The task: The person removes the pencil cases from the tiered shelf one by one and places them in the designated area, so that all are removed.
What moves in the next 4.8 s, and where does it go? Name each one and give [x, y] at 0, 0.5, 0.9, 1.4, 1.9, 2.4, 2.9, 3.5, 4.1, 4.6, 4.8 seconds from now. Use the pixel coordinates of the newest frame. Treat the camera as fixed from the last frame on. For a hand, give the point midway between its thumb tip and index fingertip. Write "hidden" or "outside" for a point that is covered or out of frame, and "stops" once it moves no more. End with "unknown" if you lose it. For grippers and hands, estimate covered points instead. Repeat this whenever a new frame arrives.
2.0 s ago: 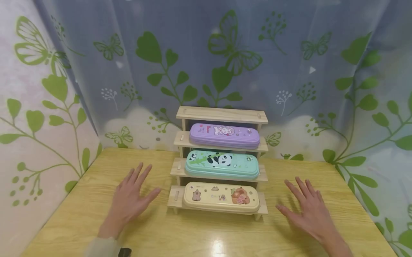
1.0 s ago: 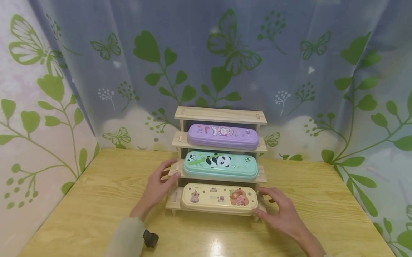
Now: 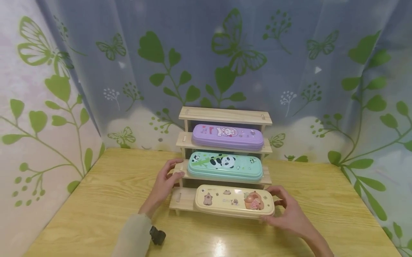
cream yellow cartoon pencil case: [234, 201] [241, 202] [253, 203] [272, 204] [296, 207] [318, 209] [327, 194] [343, 187] [344, 188] [342, 191] [342, 191]
right hand: [260, 199] [265, 199] [277, 201] [297, 203] [320, 206] [342, 208] [351, 201] [357, 191] [357, 199] [354, 207] [356, 202]

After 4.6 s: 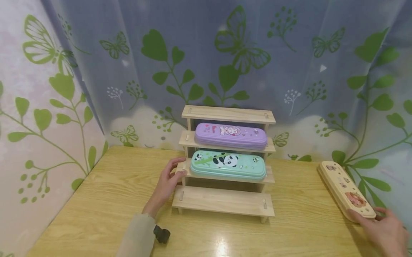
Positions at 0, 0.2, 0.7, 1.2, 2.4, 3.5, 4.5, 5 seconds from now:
mint green panda pencil case: [228, 165] [228, 165] [228, 165] [228, 165] [229, 166] [254, 180] [304, 186] [323, 183]
right hand: [359, 207] [360, 202] [318, 186] [287, 177] [254, 169] [279, 182] [328, 193] [340, 195]

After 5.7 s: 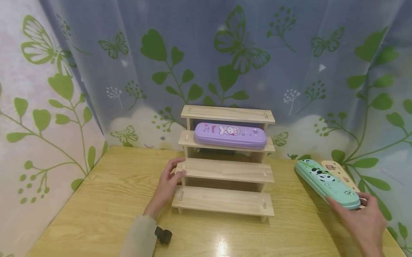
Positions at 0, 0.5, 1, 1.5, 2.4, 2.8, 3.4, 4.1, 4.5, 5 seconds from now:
mint green panda pencil case: [326, 184] [322, 187] [322, 189] [324, 192] stops
purple bunny pencil case: [230, 135] [230, 135] [230, 135] [230, 135] [230, 135] [230, 135] [230, 135] [229, 135] [231, 139] [233, 143]
right hand: [339, 193] [330, 197] [328, 204] [328, 195] [292, 167] [281, 153] [260, 140] [252, 139] [252, 144] [252, 152]

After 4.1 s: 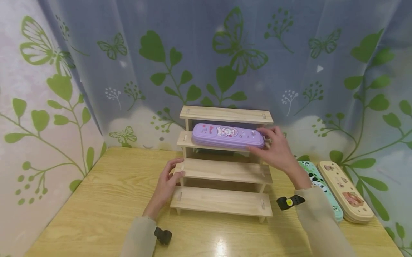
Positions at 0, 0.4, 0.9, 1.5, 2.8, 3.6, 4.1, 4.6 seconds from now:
purple bunny pencil case: [228, 136] [230, 139] [232, 144] [249, 147] [307, 163] [302, 176] [297, 182] [293, 186]
right hand: [250, 140] [250, 145] [250, 153] [266, 158] [318, 179] [309, 188] [305, 190] [301, 201]

